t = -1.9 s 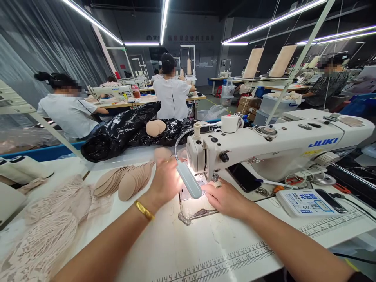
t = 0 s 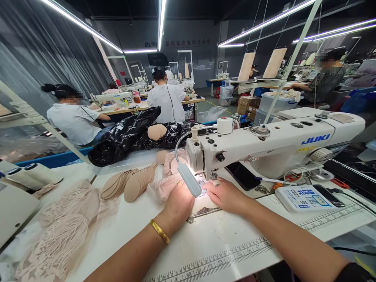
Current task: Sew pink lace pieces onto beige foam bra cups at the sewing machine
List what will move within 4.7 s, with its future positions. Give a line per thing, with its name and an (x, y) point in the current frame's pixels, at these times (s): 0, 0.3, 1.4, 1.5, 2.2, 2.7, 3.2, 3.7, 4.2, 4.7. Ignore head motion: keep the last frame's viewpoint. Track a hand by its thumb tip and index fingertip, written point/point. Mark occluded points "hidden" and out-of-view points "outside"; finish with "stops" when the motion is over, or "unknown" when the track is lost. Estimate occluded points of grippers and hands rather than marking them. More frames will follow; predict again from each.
pink lace-covered bra cup: (169, 182) (162, 190) hidden hidden hidden hidden hidden hidden hidden hidden
pink lace piece: (65, 213) (65, 213) (26, 246) (42, 249) outside (200, 272) outside outside outside outside
metal thread snips: (261, 189) (261, 189) (261, 189) (261, 189) (261, 189) (247, 204) (184, 238) (233, 201) (241, 188) (241, 188)
left hand: (195, 189)/(199, 195) (182, 202)/(189, 206) (34, 268)/(48, 254) (59, 263)/(49, 264) outside (198, 264)/(194, 219) outside/(192, 237) (117, 221)/(116, 210) (155, 234)/(156, 235) (160, 232)/(165, 217)
right hand: (210, 190)/(206, 194) (207, 198)/(202, 200) outside outside (268, 271)/outside (257, 209)/(251, 212) (191, 247)/(194, 252) (240, 211)/(239, 201) (214, 237)/(210, 240) (193, 228)/(192, 222)

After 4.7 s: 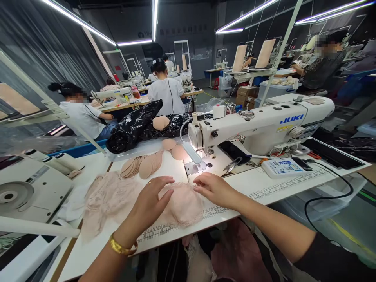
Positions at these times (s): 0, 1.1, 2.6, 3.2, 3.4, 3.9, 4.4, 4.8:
pink lace piece: (183, 204) (176, 192) (171, 177) (177, 171) (177, 169) (178, 170) (181, 162) (181, 162)
beige foam bra cup: (169, 144) (161, 140) (178, 184) (183, 181) (184, 179) (185, 179) (188, 171) (189, 171)
left hand: (171, 189)/(174, 181) (167, 139)/(166, 137) (180, 185)/(184, 192) (193, 177)/(194, 181) (193, 176)/(195, 179) (195, 175)/(196, 178) (193, 168)/(195, 171) (192, 168)/(194, 172)
right hand: (195, 189)/(194, 185) (186, 177)/(190, 180) (197, 182)/(194, 188) (205, 173)/(201, 178) (205, 173)/(202, 177) (206, 173)/(202, 175) (208, 170)/(206, 172) (209, 171)/(205, 174)

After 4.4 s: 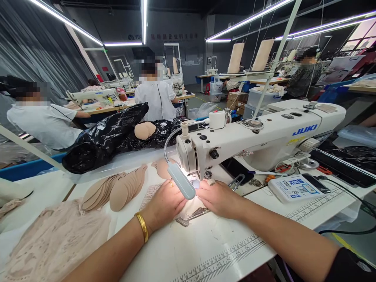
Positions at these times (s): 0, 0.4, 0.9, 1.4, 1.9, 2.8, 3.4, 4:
pink lace piece: (167, 196) (167, 196) (167, 195) (161, 213) (155, 259) (156, 248) (156, 242) outside
beige foam bra cup: (179, 197) (180, 197) (179, 198) (169, 220) (174, 277) (182, 259) (187, 253) (188, 269)
left hand: (186, 196)/(189, 200) (185, 195)/(187, 201) (183, 193)/(185, 200) (179, 244)/(188, 226) (173, 274)/(178, 242) (150, 231)/(163, 222) (166, 234)/(172, 221) outside
right hand: (205, 196)/(202, 200) (206, 197)/(202, 201) (206, 198)/(203, 202) (184, 214)/(181, 195) outside/(174, 247) (192, 270)/(195, 216) (197, 263)/(201, 213) (201, 234)/(192, 229)

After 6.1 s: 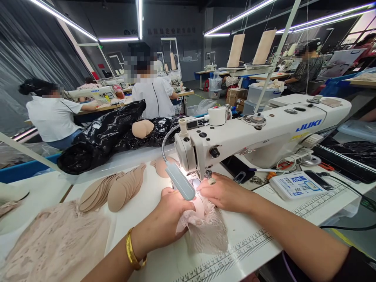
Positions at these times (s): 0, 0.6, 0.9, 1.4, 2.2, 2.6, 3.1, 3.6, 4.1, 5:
pink lace piece: (204, 223) (200, 222) (197, 216) (195, 210) (192, 204) (202, 197) (200, 202) (197, 200) stops
beige foam bra cup: (194, 205) (191, 204) (187, 201) (186, 199) (181, 205) (185, 206) (187, 201) (187, 197) stops
right hand: (209, 193)/(209, 202) (211, 198)/(215, 208) (213, 193)/(211, 201) (209, 186)/(201, 187) (204, 191)/(203, 196) (212, 190)/(213, 197) (203, 192)/(200, 199) unknown

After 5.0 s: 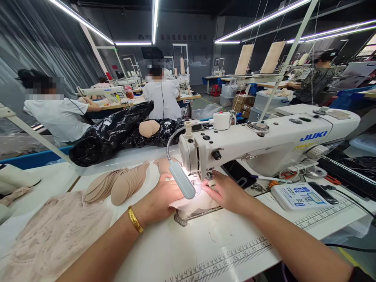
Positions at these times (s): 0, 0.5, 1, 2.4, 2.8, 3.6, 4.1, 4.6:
pink lace piece: (194, 202) (193, 200) (195, 203) (183, 192) (180, 185) (170, 178) stops
beige foam bra cup: (185, 197) (184, 194) (185, 193) (175, 177) (176, 177) (173, 171) stops
pink lace piece: (65, 227) (65, 227) (65, 227) (65, 227) (65, 227) (136, 275) (172, 263) (172, 253)
beige foam bra cup: hidden hidden hidden hidden hidden hidden (92, 193) (121, 212)
left hand: (176, 200)/(186, 203) (174, 200)/(186, 202) (176, 205)/(188, 205) (181, 202)/(185, 206) (122, 281)/(123, 253) (143, 237)/(125, 251) (95, 195)/(100, 180) (114, 203)/(114, 198)
right hand: (207, 185)/(210, 191) (207, 187)/(209, 190) (205, 189)/(205, 192) (202, 198)/(203, 202) (199, 207)/(196, 208) (168, 235)/(172, 234) (170, 215)/(178, 219) (183, 202)/(184, 208)

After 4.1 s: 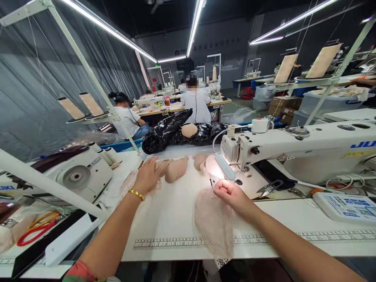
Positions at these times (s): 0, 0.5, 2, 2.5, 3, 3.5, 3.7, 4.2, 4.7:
pink lace piece: (214, 219) (215, 214) (200, 195) (203, 185) (203, 184) (203, 183) (205, 180) (211, 179) (212, 180)
beige foam bra cup: (159, 168) (182, 179) (206, 188) (213, 187) (214, 187) (214, 187) (215, 185) (222, 186) (223, 187)
left hand: (161, 169)/(162, 161) (180, 171)/(176, 171) (198, 176)/(195, 177) (218, 195)/(216, 198) (220, 195)/(227, 194) (221, 193)/(227, 192) (223, 189)/(228, 188) (224, 183)/(226, 185) (223, 180)/(225, 183)
right hand: (214, 188)/(218, 194) (223, 181)/(223, 188) (225, 195)/(222, 202) (233, 192)/(228, 197) (235, 196)/(229, 201) (235, 193)/(231, 197) (235, 190)/(236, 195) (238, 185)/(238, 189) (238, 185)/(240, 189)

